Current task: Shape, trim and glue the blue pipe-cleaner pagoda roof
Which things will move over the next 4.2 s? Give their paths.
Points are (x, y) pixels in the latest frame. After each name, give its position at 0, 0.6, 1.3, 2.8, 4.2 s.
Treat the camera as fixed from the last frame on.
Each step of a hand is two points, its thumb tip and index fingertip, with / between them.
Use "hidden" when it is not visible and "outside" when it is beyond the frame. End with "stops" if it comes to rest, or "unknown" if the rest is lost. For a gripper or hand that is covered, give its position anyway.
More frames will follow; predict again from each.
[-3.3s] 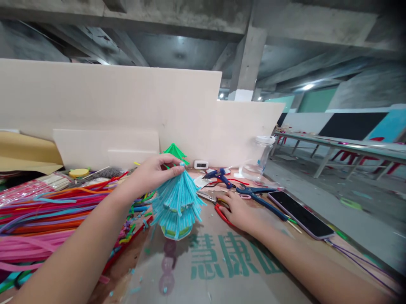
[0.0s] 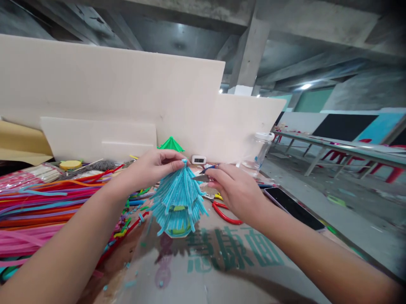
blue pipe-cleaner pagoda: (180, 200) (181, 202) (182, 202) (186, 208) (185, 208)
left hand: (188, 163)/(189, 167) (193, 165)/(193, 169) (194, 166)/(195, 169) (194, 168)/(197, 172) (195, 168)/(198, 171)

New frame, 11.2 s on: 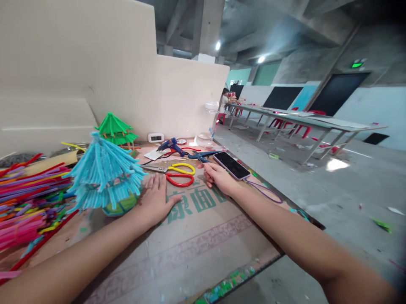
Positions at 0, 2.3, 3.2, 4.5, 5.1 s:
pink thread snips: (205, 165) (217, 169) (218, 168) (194, 178) (199, 179)
left hand: (179, 197)/(164, 178) (246, 214)/(243, 210) unknown
right hand: (204, 166)/(199, 169) (216, 160)/(211, 167) (216, 161)/(210, 167) (190, 180)/(189, 176) outside

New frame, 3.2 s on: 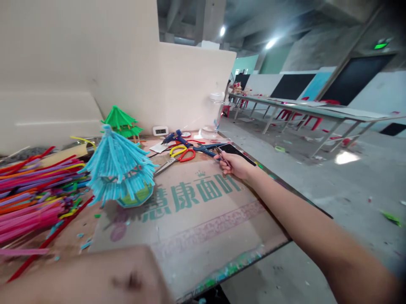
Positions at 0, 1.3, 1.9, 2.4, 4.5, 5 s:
blue pipe-cleaner pagoda: (121, 169) (121, 169) (118, 162) (125, 157) hidden (147, 143)
pink thread snips: (223, 160) (200, 169) (205, 170) stops
right hand: (222, 152)/(216, 158) (196, 171)/(195, 167) (105, 275)/(74, 277) (176, 184)/(174, 168) unknown

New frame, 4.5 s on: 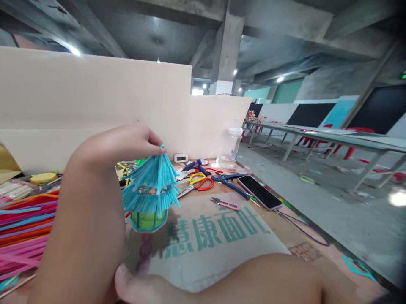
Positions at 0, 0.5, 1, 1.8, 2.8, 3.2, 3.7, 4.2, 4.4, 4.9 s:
blue pipe-cleaner pagoda: hidden (181, 180) (207, 192) (204, 197) (199, 196) (195, 195) (195, 195) (194, 197) (190, 196) (185, 196)
pink thread snips: (226, 204) (226, 204) hidden hidden hidden hidden hidden (222, 200) (222, 202) (220, 193)

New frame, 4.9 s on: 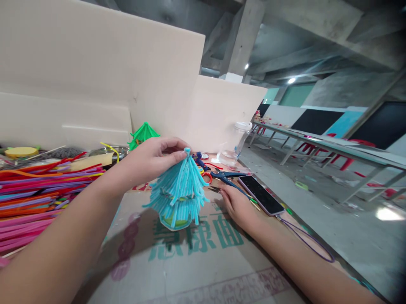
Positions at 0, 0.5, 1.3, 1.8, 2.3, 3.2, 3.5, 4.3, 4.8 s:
blue pipe-cleaner pagoda: (180, 192) (181, 194) (181, 193) (181, 193) (182, 194) (175, 171) (179, 169) (173, 179) (188, 192)
pink thread snips: (218, 191) (217, 191) (204, 170) (203, 170) (204, 169) (224, 194) (219, 189) (228, 185) (227, 176)
left hand: (190, 154)/(193, 155) (190, 167)/(196, 161) (191, 161)/(193, 160) (191, 162)/(192, 160) (193, 162)/(194, 161) (174, 127)/(174, 131) (181, 130)/(181, 132) (173, 130)/(178, 138) (180, 138)/(180, 142)
right hand: (220, 193)/(216, 192) (219, 193)/(216, 186) (207, 173)/(201, 164) (210, 172)/(201, 165) (211, 173)/(203, 164) (206, 192)/(206, 206) (199, 195)/(200, 202) (212, 180)/(205, 180) (211, 175)/(207, 177)

